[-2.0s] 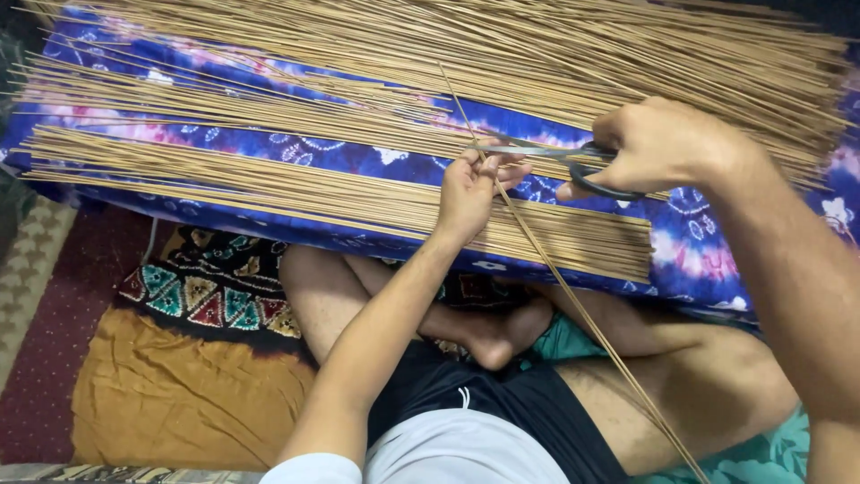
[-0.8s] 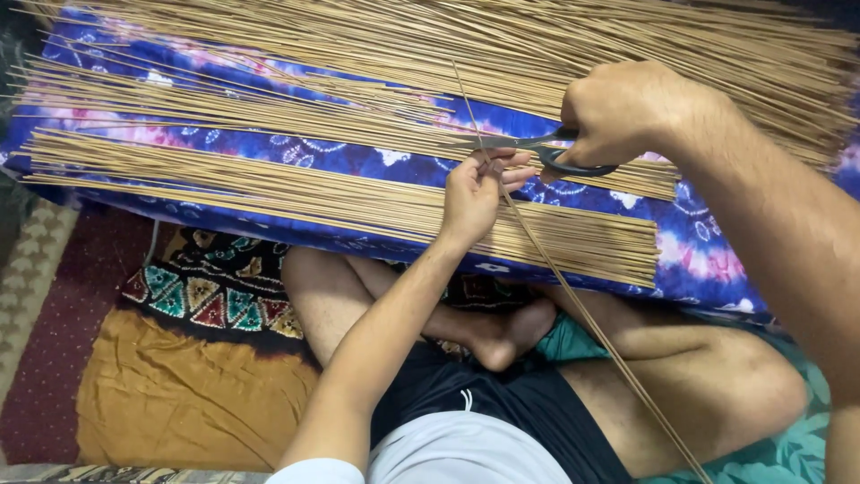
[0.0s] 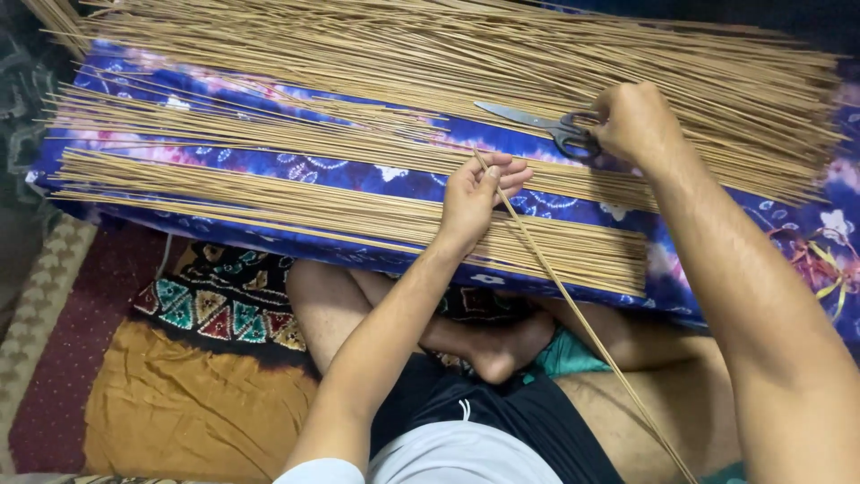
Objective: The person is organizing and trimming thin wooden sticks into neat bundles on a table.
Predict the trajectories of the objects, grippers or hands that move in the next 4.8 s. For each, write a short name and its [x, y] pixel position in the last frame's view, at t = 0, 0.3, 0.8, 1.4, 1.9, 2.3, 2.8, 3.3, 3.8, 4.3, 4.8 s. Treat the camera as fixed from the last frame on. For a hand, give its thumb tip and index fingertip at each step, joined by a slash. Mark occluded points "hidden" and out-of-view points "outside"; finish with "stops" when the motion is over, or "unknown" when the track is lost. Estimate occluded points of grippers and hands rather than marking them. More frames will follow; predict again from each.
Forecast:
thin wooden sticks: [579, 316] [596, 301] [665, 267] [575, 223] [538, 222] [434, 208] [373, 187] [371, 189] [364, 189] hidden hidden
left hand: [496, 170]/[508, 161] [480, 140]/[495, 128] [439, 139]/[373, 101] [439, 196]/[439, 199] [495, 212]/[490, 216] [509, 222]/[509, 222] [479, 208]/[480, 212] [488, 211]/[490, 213] [492, 225]/[490, 219] [494, 233]/[502, 211] [483, 181]/[494, 166]
right hand: [607, 133]/[601, 119] [535, 200]/[525, 207] [559, 224]/[556, 229] [601, 234]/[601, 236] [579, 235]/[579, 235] [569, 241]/[566, 238] [638, 244]/[624, 239] [641, 237]/[636, 231] [627, 253]/[629, 242] [598, 275]/[639, 234] [609, 207]/[612, 194]

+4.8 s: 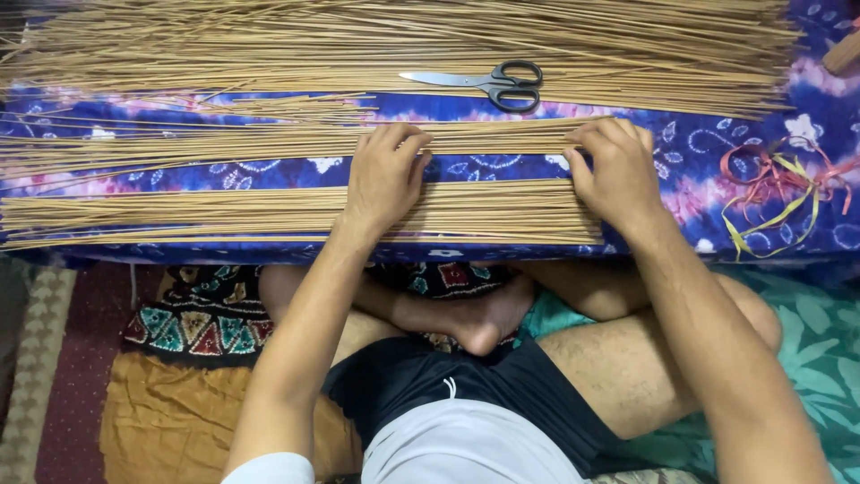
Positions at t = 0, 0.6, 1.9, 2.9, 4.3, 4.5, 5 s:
thin wooden stick: hidden [316, 153] [298, 179] [299, 181] [311, 171] [333, 174] [322, 180]
left hand: [426, 157]/[431, 139] [433, 141]/[432, 134] [401, 184]/[405, 184] [412, 198]/[410, 184] [417, 168]/[424, 166] [415, 168]/[423, 166] [414, 175]/[423, 181]
right hand: [566, 156]/[567, 142] [542, 135]/[544, 132] [576, 195]/[573, 188] [583, 190]/[585, 183] [625, 142]/[624, 128] [621, 146]/[647, 106] [642, 145]/[648, 115]

